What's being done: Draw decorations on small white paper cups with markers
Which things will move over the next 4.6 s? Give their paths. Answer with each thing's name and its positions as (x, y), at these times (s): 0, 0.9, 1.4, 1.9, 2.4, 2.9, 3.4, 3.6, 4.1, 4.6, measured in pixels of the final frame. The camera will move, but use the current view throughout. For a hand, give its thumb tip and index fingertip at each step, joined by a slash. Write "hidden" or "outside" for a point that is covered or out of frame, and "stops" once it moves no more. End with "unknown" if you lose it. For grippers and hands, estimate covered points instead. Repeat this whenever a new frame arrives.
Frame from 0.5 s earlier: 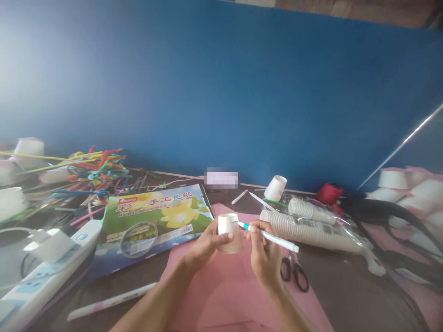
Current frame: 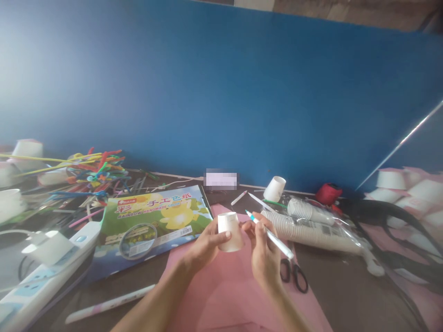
white marker with teal band: (270, 235) (262, 243) (265, 238) (264, 240) (269, 235) (268, 238) (272, 238) (276, 236) (271, 237) (274, 239)
left hand: (232, 233)/(237, 222) (234, 233)/(234, 221) (235, 233)/(235, 220) (234, 234)/(234, 219) (231, 231)/(236, 216) (237, 237)/(239, 227) (239, 240)/(239, 223) (237, 239)/(236, 221) (239, 241)/(236, 224) (240, 243)/(236, 224)
right hand: (260, 224)/(255, 215) (246, 232)/(244, 231) (250, 228)/(248, 229) (249, 230)/(246, 231) (258, 225)/(251, 227) (256, 229)/(249, 230) (262, 227)/(253, 230) (266, 225)/(258, 226) (260, 228)/(254, 232) (263, 227)/(259, 217)

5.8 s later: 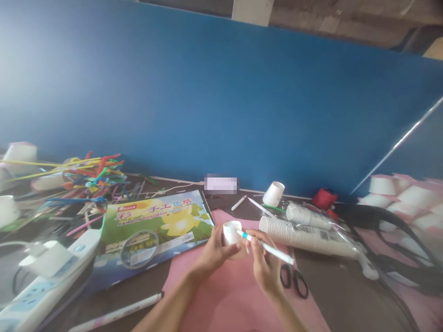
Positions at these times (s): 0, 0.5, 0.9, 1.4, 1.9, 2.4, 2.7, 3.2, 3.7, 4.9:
right hand: (254, 239)/(246, 235) (253, 240)/(245, 236) (252, 241)/(245, 237) (252, 240)/(245, 237) (257, 238)/(249, 237) (256, 228)/(252, 221) (254, 231)/(252, 222) (254, 239)/(249, 226) (253, 241)/(247, 238) (253, 243)/(247, 238)

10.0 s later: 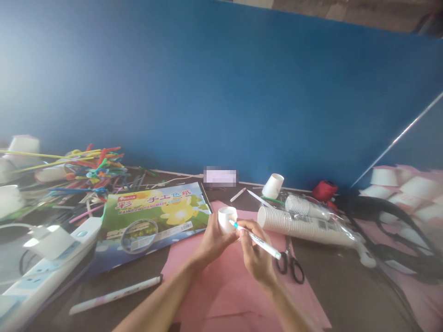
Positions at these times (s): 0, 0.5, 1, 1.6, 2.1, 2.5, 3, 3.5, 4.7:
white marker with teal band: (255, 239) (263, 235) (260, 236) (261, 234) (268, 228) (257, 235) (263, 234) (256, 239) (256, 242)
left hand: (241, 232)/(231, 218) (241, 231)/(232, 218) (240, 231)/(231, 217) (240, 231)/(232, 217) (239, 230)/(233, 213) (234, 224)/(233, 213) (236, 227)/(235, 212) (237, 227)/(230, 217) (239, 230)/(230, 216)
right hand: (243, 230)/(237, 226) (251, 226)/(245, 224) (247, 227)/(242, 225) (248, 226)/(243, 224) (259, 218)/(256, 207) (248, 223)/(245, 212) (252, 225)/(248, 213) (243, 231)/(239, 223) (242, 233)/(236, 225)

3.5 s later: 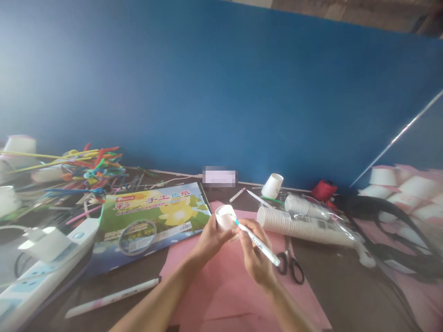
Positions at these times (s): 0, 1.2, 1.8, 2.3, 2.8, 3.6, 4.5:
right hand: (243, 231)/(239, 224) (242, 234)/(236, 226) (242, 233)/(236, 226) (243, 232)/(237, 225) (245, 231)/(239, 225) (247, 228)/(241, 225) (249, 225)/(244, 223)

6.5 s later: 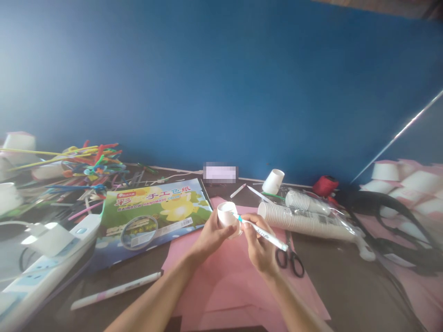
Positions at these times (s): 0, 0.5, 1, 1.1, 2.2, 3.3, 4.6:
small white paper cup: (228, 217) (228, 216) (229, 217) (228, 216) (232, 213) (229, 206) (229, 206)
white marker with teal band: (262, 231) (262, 230) (254, 226) (254, 227) (253, 229) (263, 238) (262, 238)
left hand: (237, 224)/(232, 215) (237, 224)/(233, 214) (234, 224)/(231, 206) (234, 223)/(232, 206) (229, 218)/(233, 202) (225, 214)/(231, 208) (225, 214)/(230, 210)
right hand: (247, 222)/(241, 220) (248, 221)/(243, 220) (244, 217)/(243, 204) (242, 217)/(241, 205) (241, 223)/(247, 206) (249, 226)/(243, 220) (248, 226)/(242, 224)

